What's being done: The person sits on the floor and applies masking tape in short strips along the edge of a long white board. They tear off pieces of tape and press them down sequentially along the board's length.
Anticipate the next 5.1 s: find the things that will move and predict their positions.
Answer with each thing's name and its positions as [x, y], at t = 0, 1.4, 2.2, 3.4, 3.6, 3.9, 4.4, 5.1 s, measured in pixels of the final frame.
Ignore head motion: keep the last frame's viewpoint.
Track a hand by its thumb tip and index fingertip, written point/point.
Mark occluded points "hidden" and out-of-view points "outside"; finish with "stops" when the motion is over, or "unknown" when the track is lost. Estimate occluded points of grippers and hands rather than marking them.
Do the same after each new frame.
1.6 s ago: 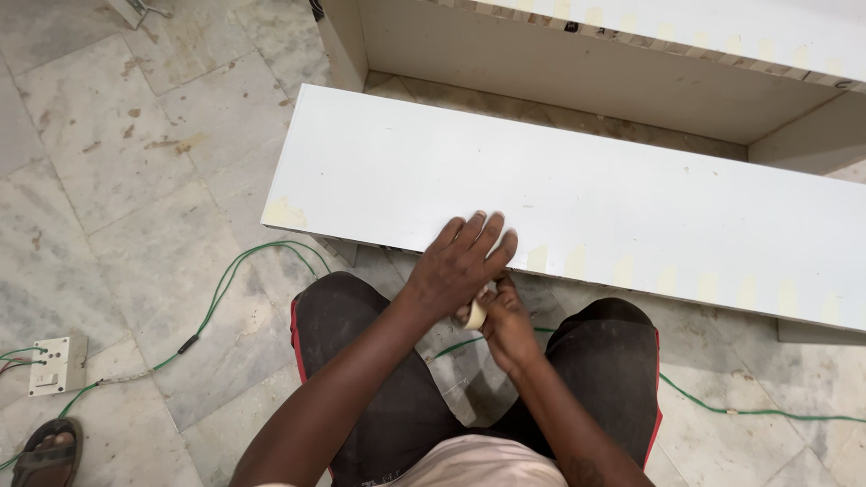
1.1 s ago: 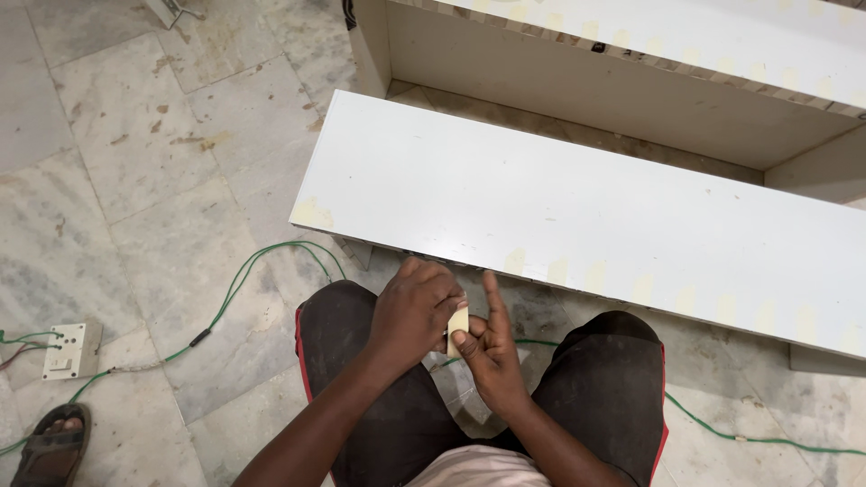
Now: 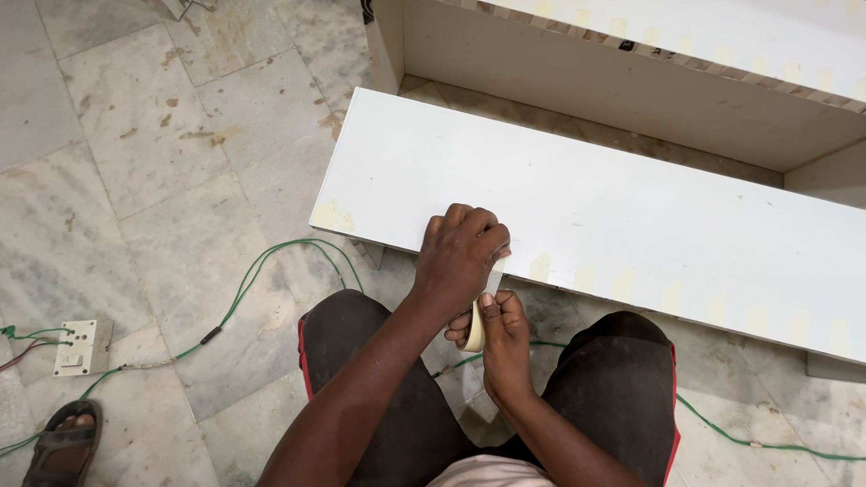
roll of masking tape: [472, 327] hidden [496, 289] [454, 330] [444, 341] [442, 331] [439, 328] [435, 319]
left hand: [504, 252]/[499, 246] [486, 247]/[494, 229] [481, 263]/[492, 243] [458, 284]/[452, 280] [463, 257]/[456, 258] [467, 246]/[460, 249] [466, 246]/[460, 248] [469, 245]/[470, 207]
right hand: [489, 295]/[476, 303] [505, 253]/[503, 245] [528, 250]/[512, 243] [459, 334]/[492, 287] [453, 331]/[466, 300] [451, 318]/[455, 292] [448, 313]/[447, 292] [450, 292]/[444, 296]

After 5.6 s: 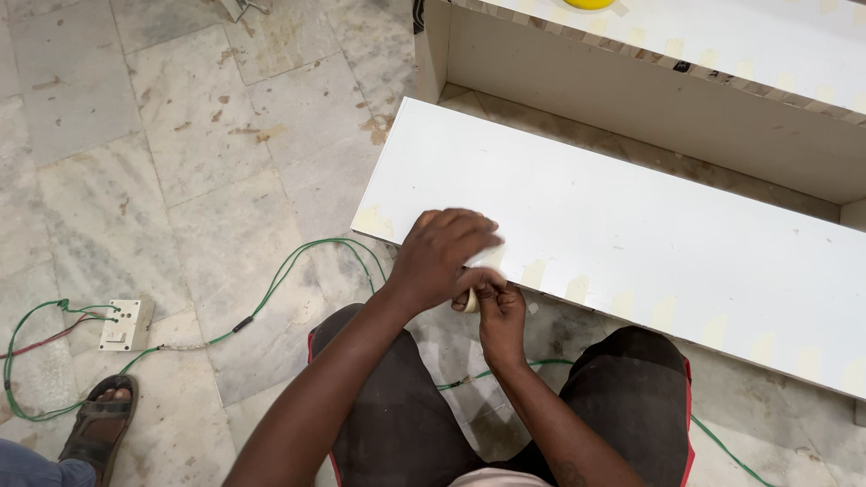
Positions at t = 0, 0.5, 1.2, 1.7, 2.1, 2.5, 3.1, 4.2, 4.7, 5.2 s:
roll of masking tape: [468, 298] hidden hidden hidden hidden [456, 314] [439, 331] [426, 307] [423, 302] hidden
left hand: [501, 276]/[496, 237] [483, 257]/[487, 244] [488, 246]/[482, 247] [485, 239]/[481, 247] [470, 268]/[486, 245] [463, 294]/[462, 230] [447, 289]/[438, 288] [456, 240]/[452, 236] [457, 247]/[458, 216] [436, 252]/[441, 239]
right hand: [480, 282]/[466, 286] [491, 270]/[493, 259] [503, 250]/[505, 242] [534, 245]/[515, 236] [525, 242]/[511, 237] [462, 303]/[462, 282] [441, 328]/[460, 293] [431, 287]/[448, 272] [438, 279]/[425, 284] [468, 266]/[470, 259]

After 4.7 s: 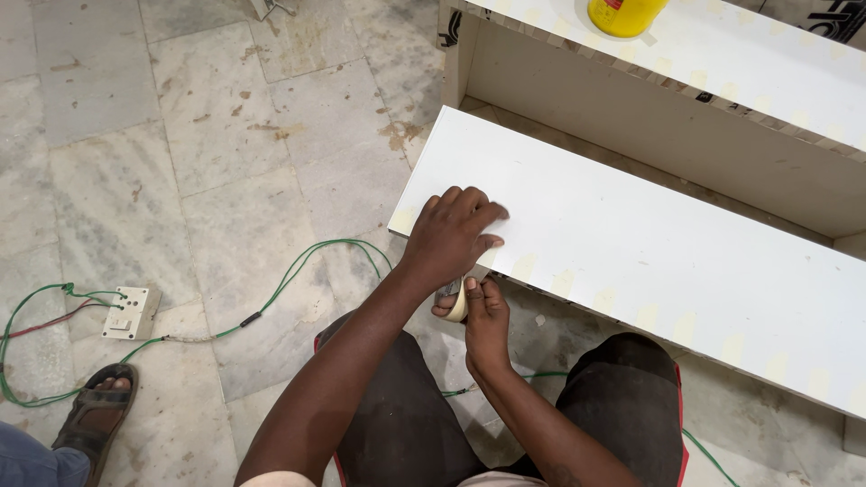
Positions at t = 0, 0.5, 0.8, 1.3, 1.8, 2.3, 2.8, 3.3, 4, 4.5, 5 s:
roll of masking tape: [455, 300] hidden hidden hidden [476, 331] [452, 326] [412, 318] [404, 306] [404, 303] [407, 297] [423, 287]
left hand: [498, 248]/[502, 218] [478, 251]/[486, 239] [485, 239]/[479, 249] [488, 242]/[483, 249] [481, 284]/[499, 254] [455, 295]/[445, 296] [443, 242]/[432, 242] [445, 229]/[436, 231] [446, 228]/[442, 225] [456, 225]/[444, 198] [430, 266]/[443, 228]
right hand: [472, 279]/[457, 283] [492, 270]/[494, 263] [503, 262]/[502, 255] [525, 251]/[511, 244] [477, 325]/[477, 295] [448, 328]/[476, 283] [420, 295]/[422, 281] [420, 279]/[421, 274] [420, 274]/[421, 271] [421, 273]/[416, 271] [436, 270]/[424, 267]

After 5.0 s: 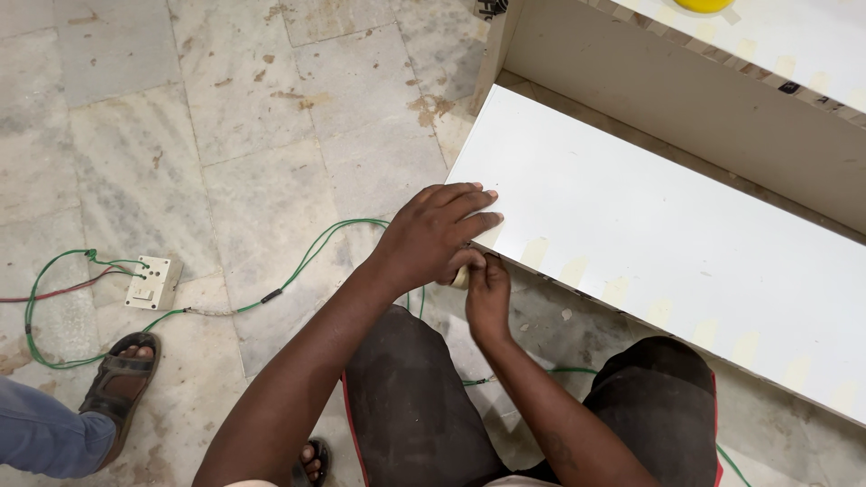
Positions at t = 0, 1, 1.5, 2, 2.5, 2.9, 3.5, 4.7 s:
roll of masking tape: [460, 276] hidden hidden [491, 270] [476, 257] [481, 264] [496, 293] outside
left hand: [476, 257]/[494, 218] [493, 218]/[486, 219] [492, 215]/[485, 221] [488, 204]/[489, 221] [468, 277]/[483, 205] [475, 252]/[453, 172] [553, 202]/[539, 140] [719, 240]/[708, 184]
right hand: [475, 259]/[462, 255] [506, 218]/[505, 210] [498, 215]/[498, 207] [526, 232]/[511, 225] [533, 231]/[516, 221] [532, 239]/[515, 226] [515, 270]/[502, 259] outside

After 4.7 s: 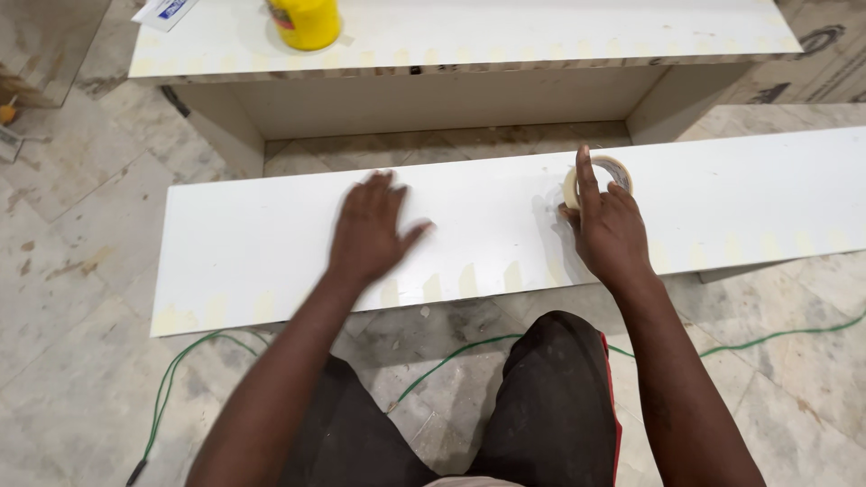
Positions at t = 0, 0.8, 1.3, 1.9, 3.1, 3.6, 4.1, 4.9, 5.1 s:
roll of masking tape: [597, 187] [614, 188] [614, 188] [614, 188] [611, 147] [601, 147] [586, 151] [576, 133] [574, 153]
left hand: [432, 228]/[406, 186] [533, 227]/[519, 183] [539, 231]/[518, 183] [576, 234]/[536, 182] [586, 163]/[580, 186] [597, 168]/[586, 166] [584, 155]/[590, 165] [563, 126]/[568, 148] [558, 159]/[569, 168]
right hand: [566, 209]/[581, 151] [596, 252]/[659, 169] [649, 232]/[701, 178] [664, 207]/[705, 169] [601, 180]/[596, 177] [597, 176]/[594, 176] [579, 170]/[581, 182] [572, 169]/[587, 148] [575, 181]/[581, 171]

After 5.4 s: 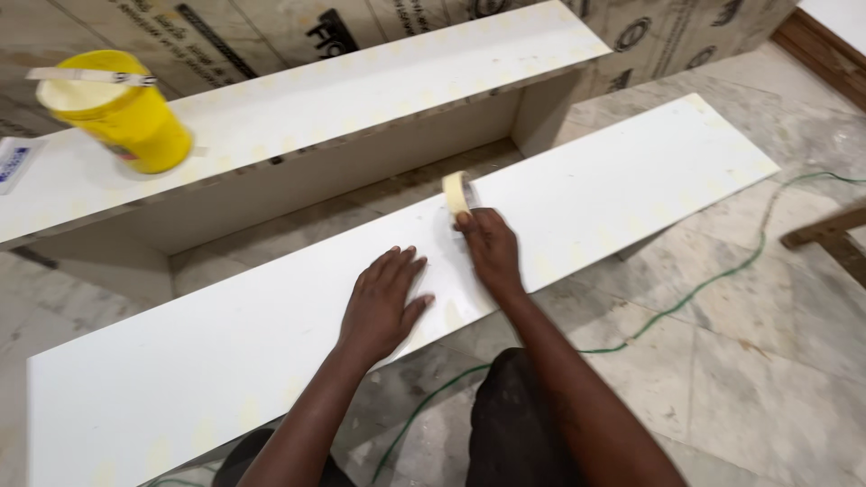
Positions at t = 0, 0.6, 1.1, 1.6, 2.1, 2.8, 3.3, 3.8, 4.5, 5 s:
roll of masking tape: [460, 199] [503, 196] [501, 186] [517, 157] [570, 274] [602, 294] [651, 162] [628, 170] [617, 217] [627, 240]
long white board with support panels: [440, 260] [440, 260] [440, 260] [440, 260] [457, 235] [487, 260] [574, 209] stops
left hand: [425, 291]/[413, 255] [331, 312]/[294, 267] [333, 253]/[312, 266] [353, 215]/[343, 220] [389, 207]/[378, 210] [416, 208]/[404, 210] [545, 188]/[571, 160] [546, 202]/[563, 175] [586, 212]/[592, 199] [525, 253]/[546, 275]
right hand: [461, 220]/[460, 226] [499, 226]/[510, 208] [498, 218]/[507, 204] [511, 189]/[521, 181] [556, 265]/[559, 275] [575, 289]/[586, 297] [620, 186]/[632, 179] [589, 194]/[617, 184] [597, 239]/[610, 227] [595, 251]/[609, 256]

